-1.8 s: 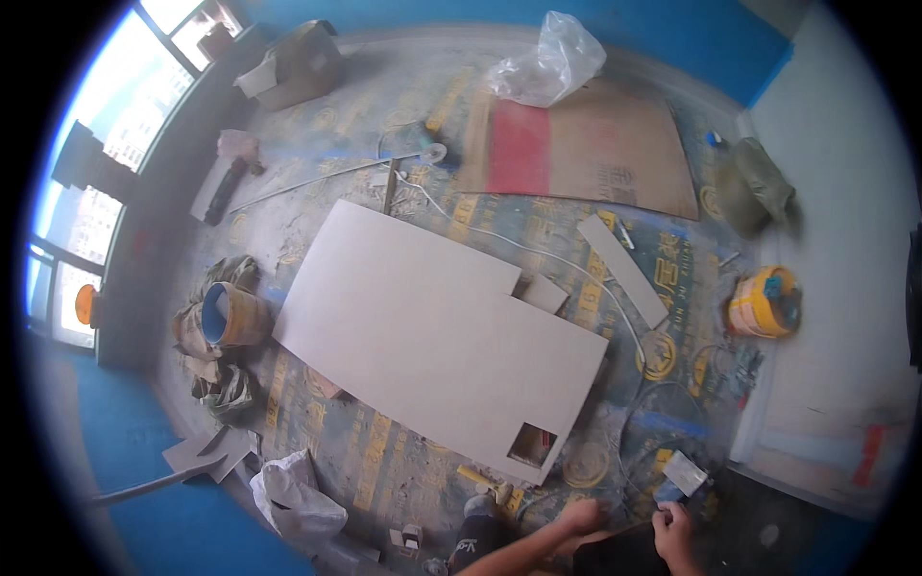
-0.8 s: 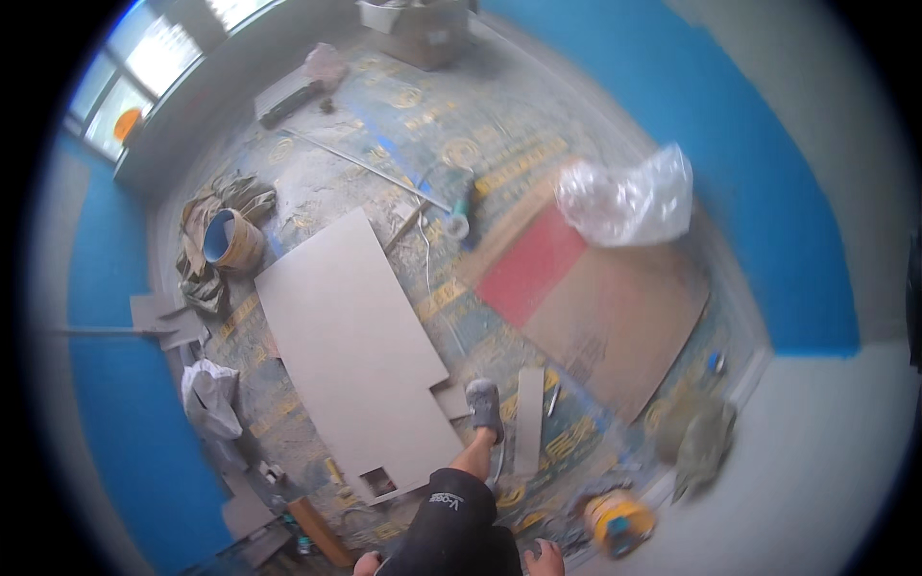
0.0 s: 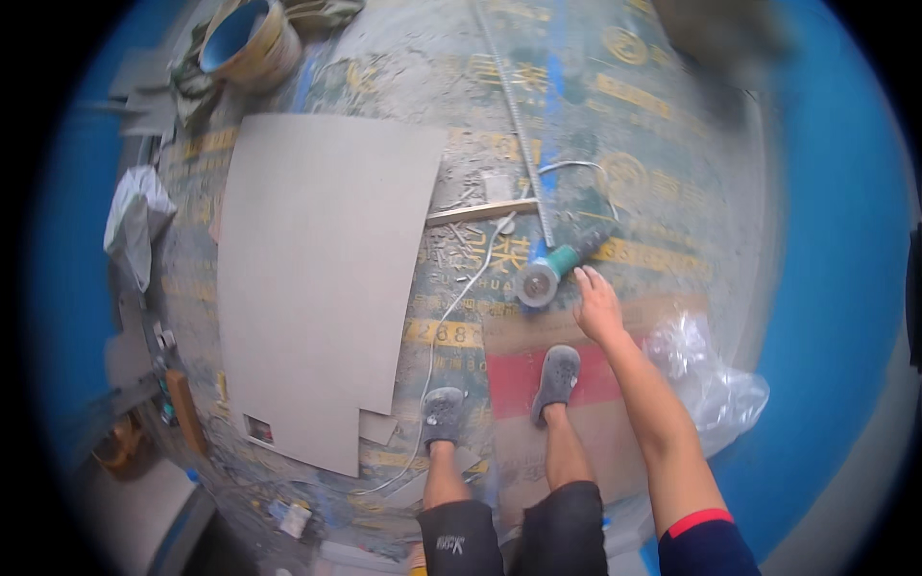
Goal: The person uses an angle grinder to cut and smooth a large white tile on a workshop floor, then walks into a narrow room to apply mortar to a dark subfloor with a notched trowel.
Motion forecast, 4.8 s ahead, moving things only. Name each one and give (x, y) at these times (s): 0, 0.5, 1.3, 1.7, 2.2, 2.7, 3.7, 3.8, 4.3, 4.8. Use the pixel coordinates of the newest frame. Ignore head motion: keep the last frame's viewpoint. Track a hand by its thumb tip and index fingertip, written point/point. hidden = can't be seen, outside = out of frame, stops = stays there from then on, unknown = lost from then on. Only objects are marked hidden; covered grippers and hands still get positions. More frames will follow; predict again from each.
green and silver angle grinder: (562, 261) (578, 294) (515, 556) (428, 571) (392, 538) (398, 406) (391, 396) (394, 399) (389, 398) (377, 396)
large white tile with cutouts: (317, 281) (317, 281) (317, 281) (317, 281) (317, 281) (317, 281) (312, 299) stops
left hand: (469, 407)/(452, 400) outside outside/(575, 543) outside outside (351, 465)/(354, 467) (333, 449)/(341, 446) stops
right hand: (579, 301)/(580, 270) (604, 308)/(592, 288) outside/(525, 546) (448, 568)/(450, 546) (405, 539)/(416, 514) (416, 421)/(397, 394) (405, 407)/(383, 390) (406, 409)/(383, 392) (403, 410)/(382, 392) (390, 408)/(371, 392)

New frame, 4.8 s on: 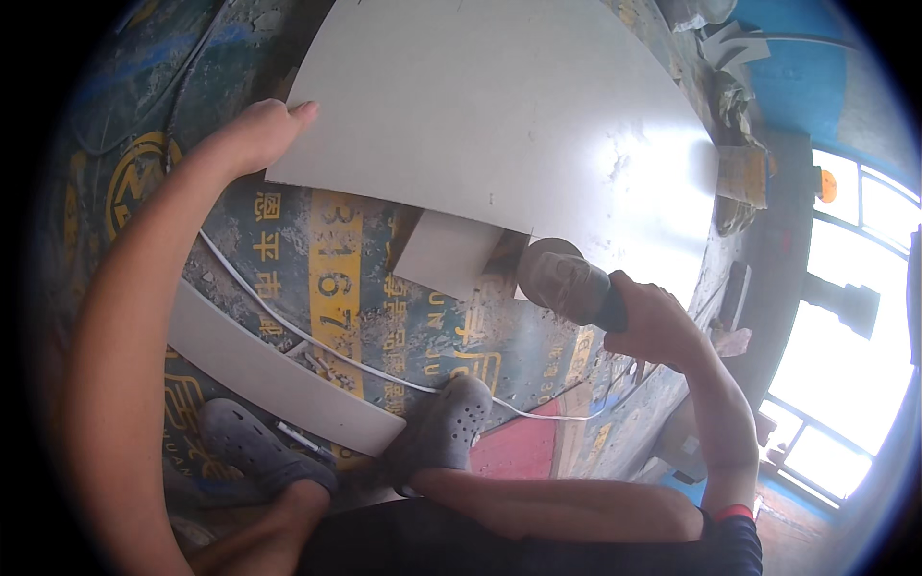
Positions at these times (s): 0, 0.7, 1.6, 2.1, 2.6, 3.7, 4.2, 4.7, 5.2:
green and silver angle grinder: (583, 295) (581, 292) (575, 315) (585, 286) (580, 297) (577, 320) (597, 290) (581, 336) (539, 313)
large white tile with cutouts: (524, 127) (524, 125) (526, 121) (526, 121) (526, 122) (527, 125) (535, 130) (539, 131) (550, 141)
left hand: (311, 105)/(287, 128) (311, 105)/(285, 127) (315, 106)/(288, 131) (314, 104)/(288, 129) (315, 105)/(290, 127) (313, 106)/(285, 130) (311, 109)/(282, 130) (308, 124)/(278, 143) (275, 138)/(230, 152)
right hand: (616, 339)/(619, 298) (612, 339)/(615, 299) (607, 360)/(612, 320) (615, 333)/(622, 297) (612, 342)/(617, 304) (606, 360)/(609, 318) (625, 341)/(633, 303) (577, 392)/(565, 338) (538, 373)/(516, 326)

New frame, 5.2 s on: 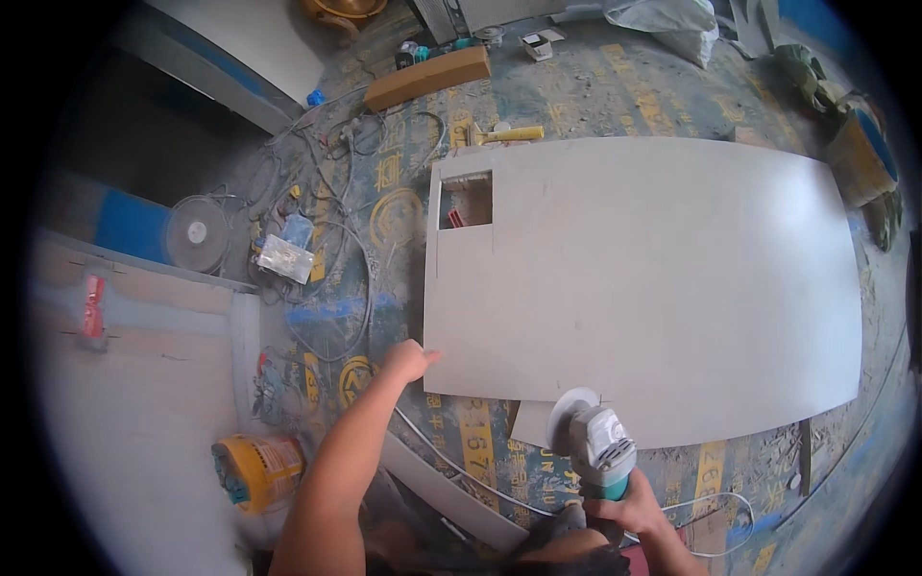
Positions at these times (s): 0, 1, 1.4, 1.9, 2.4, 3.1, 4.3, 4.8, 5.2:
green and silver angle grinder: (605, 461) (489, 411) (452, 406) (453, 384) (458, 411) (459, 391) (461, 220) (473, 175) (476, 152)
large white tile with cutouts: (648, 288) (577, 272) stops
left hand: (440, 354)/(417, 362) (442, 399)/(460, 396) (405, 426)/(412, 433) (400, 422)/(408, 429) (399, 422)/(408, 429) (400, 423)/(410, 429) (393, 212)/(387, 199) (411, 210)/(394, 194) (410, 210)/(393, 195)
right hand: (585, 507)/(591, 470) (487, 447)/(510, 394) (447, 434)/(468, 393) (450, 409)/(468, 372) (466, 431)/(470, 393) (467, 409)/(466, 372) (459, 235)/(473, 205) (470, 190)/(486, 161) (476, 166)/(486, 143)

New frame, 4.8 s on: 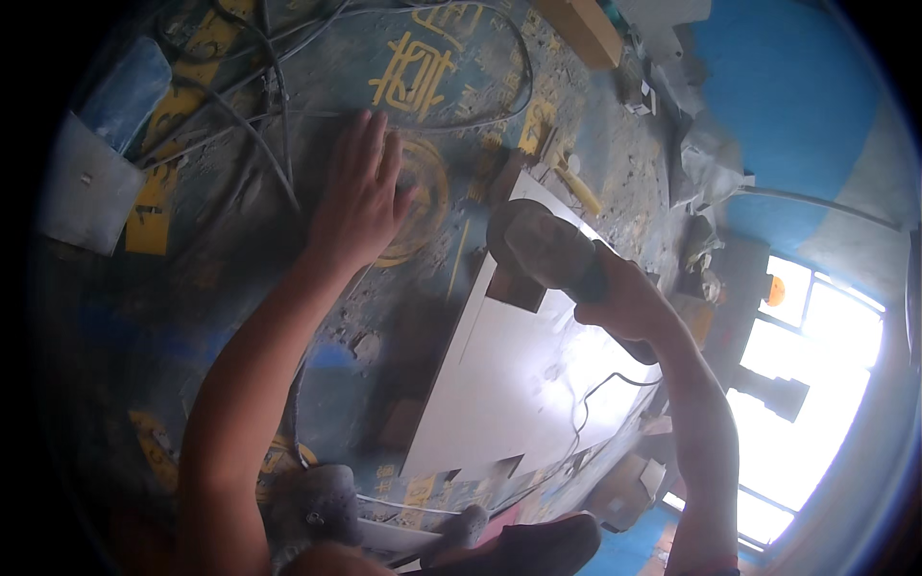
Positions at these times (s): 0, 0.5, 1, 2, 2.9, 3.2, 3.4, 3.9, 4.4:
green and silver angle grinder: (568, 259) (584, 229) (586, 222) (577, 244) (581, 241) (582, 244) (580, 245) (567, 272) (553, 305)
right hand: (582, 311)/(590, 259) (598, 279)/(601, 233) (599, 274)/(598, 221) (626, 240)/(558, 236) (623, 240)/(564, 227) (625, 242)/(567, 233) (621, 242)/(562, 235) (613, 273)/(551, 265) (595, 308)/(536, 303)

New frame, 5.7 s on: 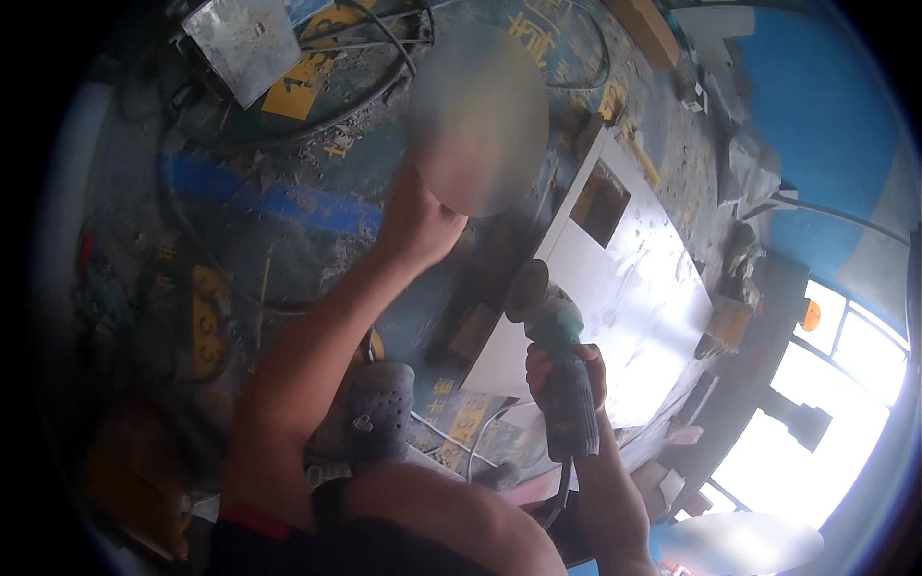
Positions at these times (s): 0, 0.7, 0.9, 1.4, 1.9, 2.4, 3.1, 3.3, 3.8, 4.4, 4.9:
green and silver angle grinder: (559, 353) (527, 408) (530, 407) (522, 422) (588, 429) (745, 561) (532, 489) (485, 461) (472, 473) (475, 481) (477, 489)
large white tile with cutouts: (622, 295) (622, 295) (622, 295) (622, 295) (622, 295) (622, 295) (622, 295) (603, 338) (606, 351) (633, 371) (641, 380)
left hand: (489, 170)/(480, 158) (508, 459)/(503, 476) (516, 461)/(506, 480) (511, 473)/(497, 495) (485, 493)/(486, 483) (461, 433)/(455, 435) (464, 325)/(454, 336) (479, 315)/(469, 321) (497, 327)/(487, 327) (583, 375)/(558, 373) (610, 396)/(574, 389)
right hand: (586, 345)/(546, 343) (554, 399)/(508, 408) (556, 399)/(510, 406) (547, 413)/(501, 422) (616, 435)/(572, 432) (741, 562)/(751, 552) (514, 504)/(534, 482) (473, 485)/(493, 458) (461, 494)/(486, 462) (468, 497)/(501, 469) (468, 505)/(504, 477)

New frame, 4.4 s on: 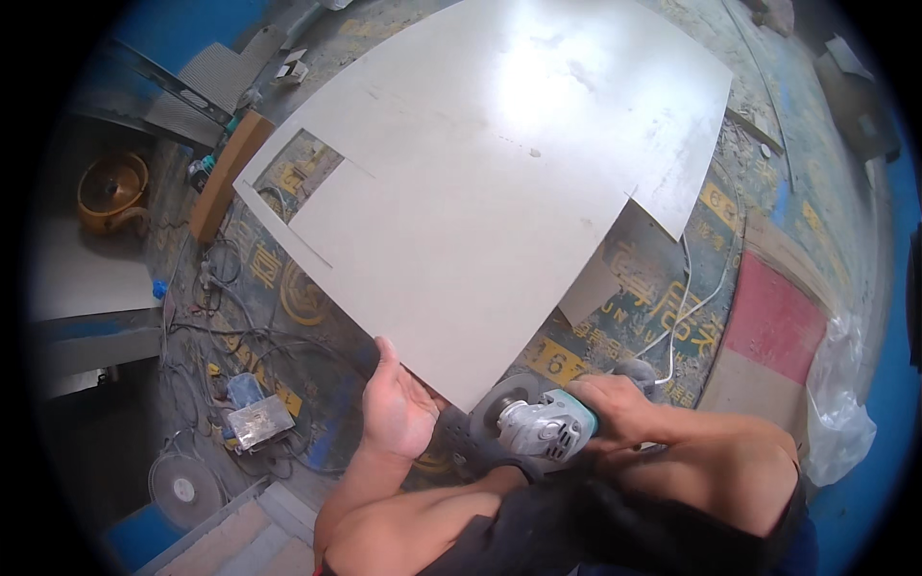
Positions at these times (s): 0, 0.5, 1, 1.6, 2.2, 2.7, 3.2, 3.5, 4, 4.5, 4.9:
green and silver angle grinder: (555, 425) (555, 433) (569, 415) (567, 415) (595, 381) (583, 385) (589, 375) (633, 314) (642, 297) (642, 288) (641, 283)
large white tile with cutouts: (497, 180) (496, 178) (502, 175) (500, 174) (503, 178) (509, 175) (522, 170) (526, 173) (525, 171) stops
left hand: (375, 335)/(425, 320) (365, 335)/(426, 319) (362, 337)/(428, 321) (358, 339)/(431, 326) (363, 336)/(439, 330) (351, 344)/(430, 336) (351, 339)/(426, 332) (352, 336)/(428, 330) (353, 335)/(427, 333) (348, 337)/(419, 331) (345, 338)/(417, 332)
right hand: (584, 436)/(567, 391) (585, 446)/(566, 398) (590, 444)/(575, 387) (590, 446)/(573, 387) (595, 427)/(593, 366) (600, 423)/(590, 362) (608, 415)/(603, 358) (634, 368)/(633, 319) (643, 347)/(639, 294) (642, 338)/(637, 284) (641, 331)/(636, 282)

